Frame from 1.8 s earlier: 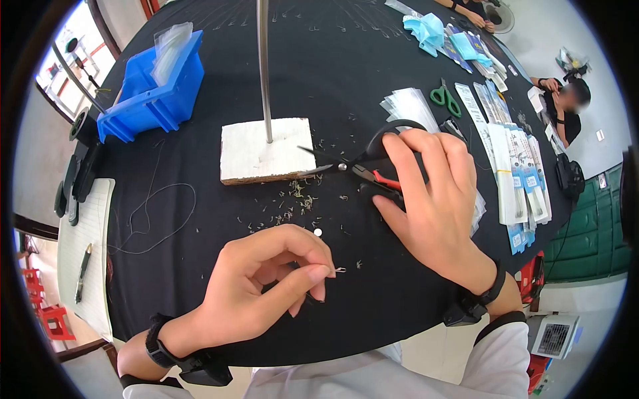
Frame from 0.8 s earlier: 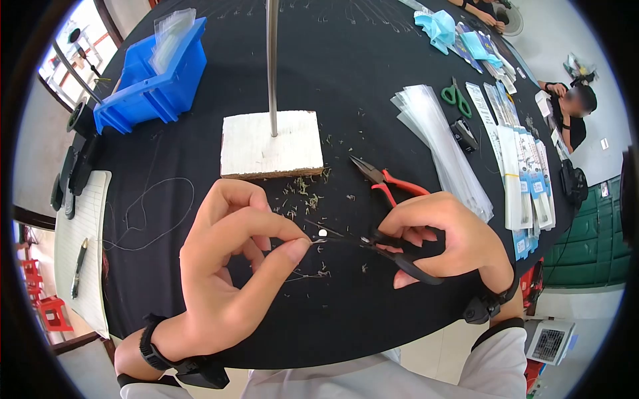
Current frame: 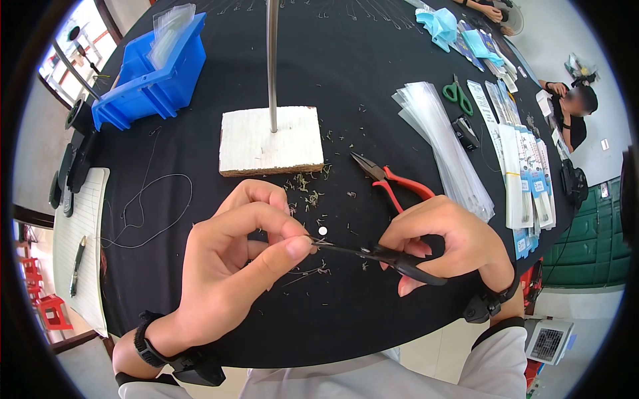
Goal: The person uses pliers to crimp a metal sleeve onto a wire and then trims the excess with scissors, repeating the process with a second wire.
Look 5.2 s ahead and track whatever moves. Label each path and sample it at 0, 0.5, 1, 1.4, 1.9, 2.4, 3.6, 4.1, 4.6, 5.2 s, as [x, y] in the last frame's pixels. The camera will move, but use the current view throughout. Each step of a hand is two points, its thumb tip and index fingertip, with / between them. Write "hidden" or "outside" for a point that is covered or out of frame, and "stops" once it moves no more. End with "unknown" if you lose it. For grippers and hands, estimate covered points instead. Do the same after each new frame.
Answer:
black scissors: [379, 255] [385, 263] [377, 260] [369, 256] [363, 253] [361, 253] [356, 252] [361, 263] [355, 259] [357, 253]
thin wire leader with hook: [316, 245] [322, 256] [319, 250] [313, 239] [308, 234] [307, 233] [303, 227] [316, 247] [309, 238] [308, 235]
left hand: [305, 249]/[304, 244] [310, 260]/[305, 256] [307, 255]/[311, 254] [302, 236]/[302, 245] [298, 229]/[297, 244] [295, 229]/[296, 238] [290, 229]/[294, 224] [302, 247]/[304, 244] [297, 239]/[299, 237] [294, 236]/[300, 233]
right hand: [403, 273]/[386, 257] [401, 302]/[395, 276] [394, 287]/[392, 269] [384, 280]/[386, 266] [379, 279]/[383, 265] [380, 278]/[384, 265] [370, 282]/[386, 268] [373, 305]/[386, 272] [364, 293]/[385, 269] [368, 287]/[391, 266]

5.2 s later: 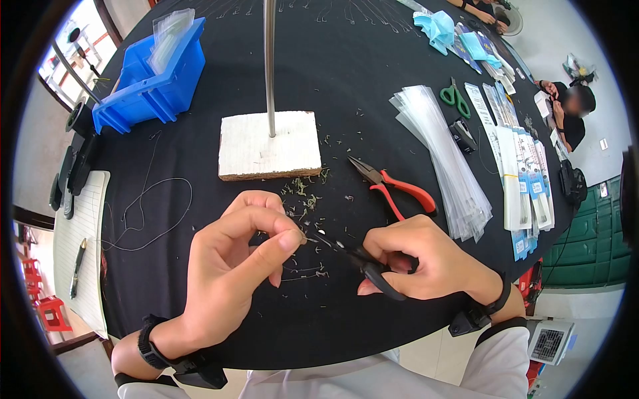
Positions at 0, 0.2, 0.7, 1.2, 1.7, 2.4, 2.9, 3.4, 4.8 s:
black scissors: [354, 256] [355, 250] [351, 258] [349, 255] [372, 218] [364, 250] [365, 242] [355, 241] [371, 221]
thin wire leader with hook: [306, 238] [308, 242] [300, 236] [297, 230] [323, 259] [338, 272] [341, 268] [328, 269] [341, 269]
left hand: [291, 239]/[297, 237] [292, 242]/[299, 236] [288, 236]/[292, 232] [283, 228]/[289, 230] [311, 256]/[313, 251] [323, 264]/[328, 250] [322, 273]/[329, 255] [278, 246]/[281, 227] [307, 270]/[321, 268]
right hand: [366, 289]/[388, 269] [360, 294]/[395, 267] [362, 299]/[385, 270] [368, 283]/[391, 268] [363, 270]/[367, 255] [358, 279]/[360, 266] [357, 277]/[360, 264] [364, 264]/[378, 254] [374, 273]/[362, 275]

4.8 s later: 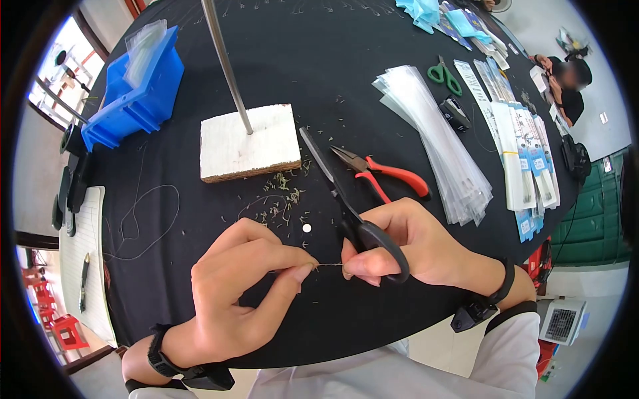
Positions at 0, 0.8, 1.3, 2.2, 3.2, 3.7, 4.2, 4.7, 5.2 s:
black scissors: [349, 211] [339, 228] [337, 234] [338, 262] [339, 259] [343, 261] [340, 227] [344, 218] [357, 224]
thin wire leader with hook: [321, 264] [330, 276] [334, 280] [331, 274] [332, 271] [331, 275] [334, 281] [326, 273] [297, 272]
left hand: [288, 267]/[301, 264] [317, 282]/[321, 270] [315, 284]/[323, 277] [312, 278]/[319, 269] [313, 275]/[316, 266] [310, 278]/[319, 270] [312, 282]/[322, 276] [305, 273]/[311, 270] [278, 245]/[285, 238]
right hand: [354, 268]/[345, 269] [351, 283]/[338, 277] [342, 294]/[336, 279] [350, 283]/[365, 269] [352, 280]/[370, 267] [347, 285]/[365, 270] [351, 282]/[343, 282] [354, 267]/[350, 284] [360, 266]/[381, 253]

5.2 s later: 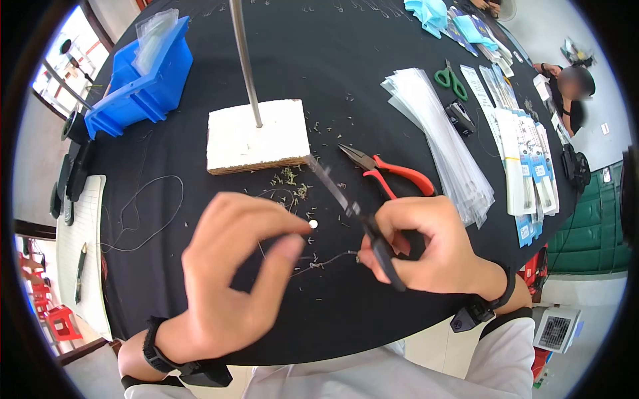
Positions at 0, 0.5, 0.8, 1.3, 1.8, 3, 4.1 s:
black scissors: [364, 221] [350, 262] [346, 287] [348, 204] [331, 170] stops
thin wire leader with hook: [305, 267] [271, 261] [271, 261] [281, 248] [295, 247] [308, 243] [306, 244]
left hand: [286, 239]/[295, 232] [268, 209]/[274, 191] [275, 209]/[285, 195] [274, 214]/[272, 206] [279, 213]/[280, 207] [299, 238]/[302, 230] [295, 234]/[298, 227]
right hand: [366, 263]/[388, 251] [370, 280]/[370, 260] [366, 285]/[366, 269] [368, 236]/[388, 210] [358, 209]/[371, 180] [329, 235]/[332, 225] [331, 228]/[332, 228]

